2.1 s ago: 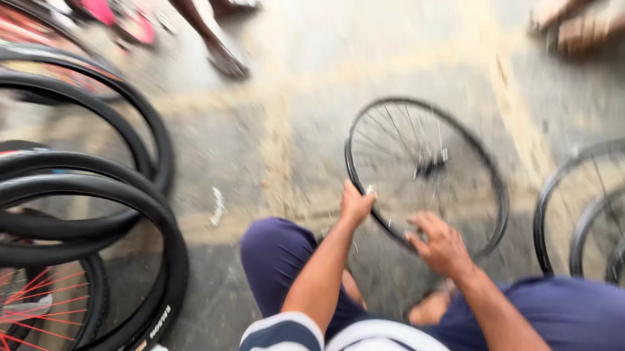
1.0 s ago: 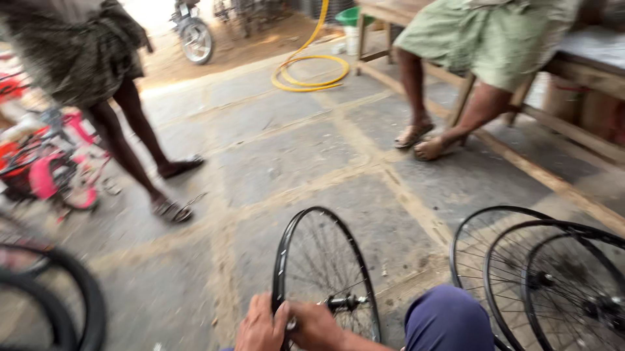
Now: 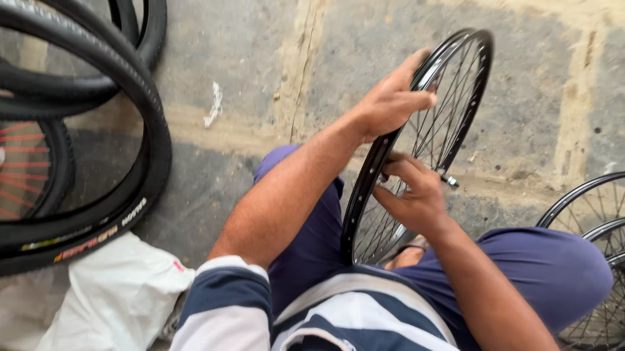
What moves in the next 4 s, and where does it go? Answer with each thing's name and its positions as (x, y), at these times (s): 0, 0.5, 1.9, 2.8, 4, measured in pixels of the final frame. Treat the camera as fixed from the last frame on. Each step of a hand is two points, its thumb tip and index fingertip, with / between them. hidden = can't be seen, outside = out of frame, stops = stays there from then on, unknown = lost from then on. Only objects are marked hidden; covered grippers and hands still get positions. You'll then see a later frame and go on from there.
small round metal spoke wrench: (384, 176) (379, 161) (377, 173) (351, 181) (362, 179)
left hand: (436, 100)/(432, 51) (426, 93)/(435, 53) (395, 52)/(405, 67) (398, 85)/(390, 95) (394, 84)/(387, 96)
right hand: (378, 185)/(387, 174) (375, 161)/(386, 144) (380, 178)/(378, 164) (346, 189)/(349, 170) (357, 191)/(356, 177)

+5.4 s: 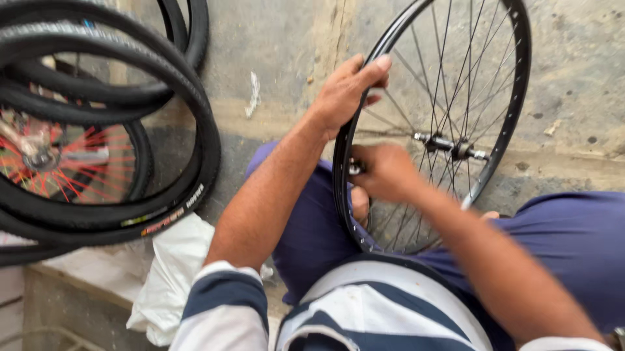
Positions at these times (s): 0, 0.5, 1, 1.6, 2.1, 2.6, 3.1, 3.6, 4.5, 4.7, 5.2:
black spoked bicycle wheel without tire: (435, 135) (435, 132) (435, 130) (436, 130) (440, 140) (438, 123) stops
small round metal spoke wrench: (355, 168) (356, 166) (372, 158) (350, 161) (358, 168) (357, 159) (356, 151) (357, 156) (358, 166) (353, 165) (354, 160)
left hand: (385, 60)/(384, 73) (385, 53)/(383, 68) (390, 56)/(395, 16) (374, 46)/(380, 66) (387, 74)/(399, 62) (388, 69)/(388, 40) (388, 54)/(392, 33) (391, 55)/(394, 34) (384, 69)/(387, 41) (383, 68)/(385, 40) (386, 68)/(390, 48)
right hand: (352, 176)/(349, 156) (356, 177)/(359, 164) (365, 168)/(376, 159) (349, 157)/(345, 150) (355, 180)/(358, 160) (357, 164)/(364, 154) (354, 152)/(356, 136) (359, 162)/(360, 149) (354, 175)/(348, 156) (352, 177)/(350, 156) (361, 167)/(354, 149)

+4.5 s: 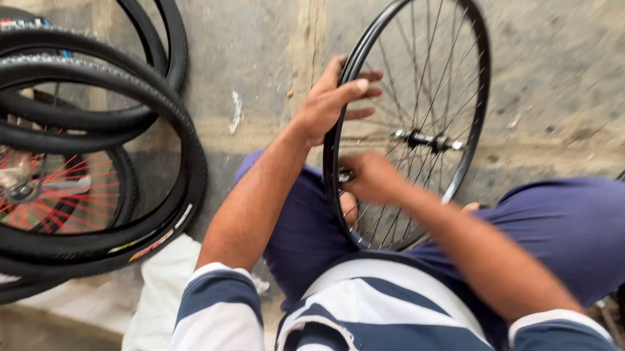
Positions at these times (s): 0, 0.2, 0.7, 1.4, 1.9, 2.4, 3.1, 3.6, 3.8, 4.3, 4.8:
small round metal spoke wrench: (345, 175) (340, 175) (341, 170) (341, 178) (337, 171) (335, 174) (335, 183) (349, 170) (355, 156) (336, 163) (338, 163)
left hand: (360, 86)/(361, 60) (359, 85)/(359, 60) (362, 85)/(364, 67) (363, 78)/(362, 54) (355, 79)/(354, 56) (354, 82)/(357, 54) (360, 69)/(366, 49) (357, 63)/(361, 60) (351, 57)/(359, 57) (325, 25)/(367, 52) (323, 33)/(359, 61)
right hand: (342, 185)/(335, 167) (340, 186)/(337, 168) (348, 176)/(340, 161) (343, 173)/(341, 158) (340, 184)/(344, 168) (335, 185)/(329, 167) (334, 182)/(339, 174) (349, 187)/(351, 174) (352, 172)/(357, 158) (337, 166)/(335, 157) (335, 168)/(337, 153)

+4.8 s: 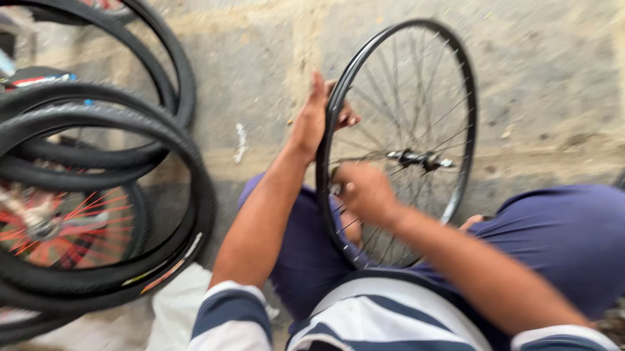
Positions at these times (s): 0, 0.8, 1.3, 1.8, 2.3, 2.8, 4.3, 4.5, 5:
left hand: (312, 74)/(348, 94) (359, 85)/(358, 81) (360, 92)/(358, 86) (355, 95)/(356, 90) (355, 97)/(354, 94) (350, 100)/(352, 94) (362, 95)/(362, 91) (368, 84)/(364, 60) (357, 115)/(359, 79)
right hand: (334, 193)/(335, 179) (343, 184)/(343, 173) (350, 189)/(341, 176) (346, 206)/(344, 191) (340, 208)/(342, 194) (337, 209)/(334, 190) (346, 188)/(347, 180) (346, 187)/(350, 181) (358, 202)/(356, 194)

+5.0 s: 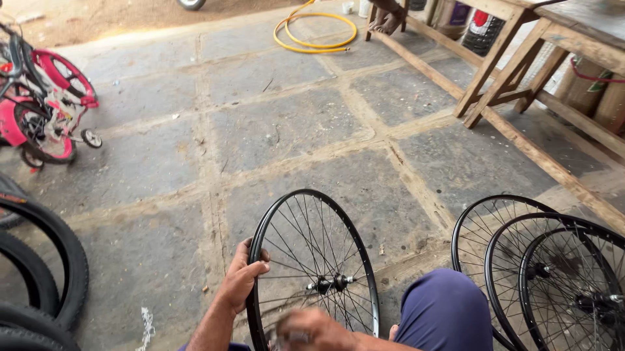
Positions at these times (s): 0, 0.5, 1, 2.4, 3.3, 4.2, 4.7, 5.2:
black spoked bicycle wheel without tire: (316, 283) (314, 289) (311, 287) (313, 292) (312, 291) (313, 297) (313, 291) (311, 288)
left hand: (266, 265)/(262, 238) (270, 247)/(266, 244) (236, 245)/(263, 245) (264, 257)/(263, 250) (259, 255)/(261, 250) (251, 262)/(259, 275) (257, 254)/(261, 252) (261, 257)/(262, 250)
right hand: (284, 344)/(281, 336) (273, 331)/(263, 324) (268, 343)/(264, 327) outside/(271, 342) outside/(261, 350) (264, 343)/(256, 341) outside/(269, 345) outside/(267, 341)

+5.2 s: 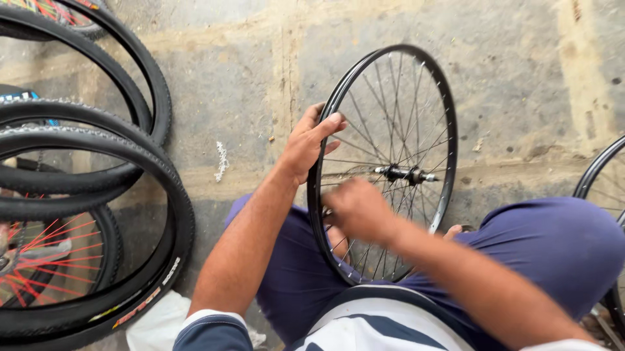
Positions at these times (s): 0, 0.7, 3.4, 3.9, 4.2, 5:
left hand: (335, 117)/(336, 108) (336, 115)/(337, 102) (341, 129)/(343, 126) (300, 108)/(340, 110) (294, 109)/(339, 111) (301, 112)/(339, 112)

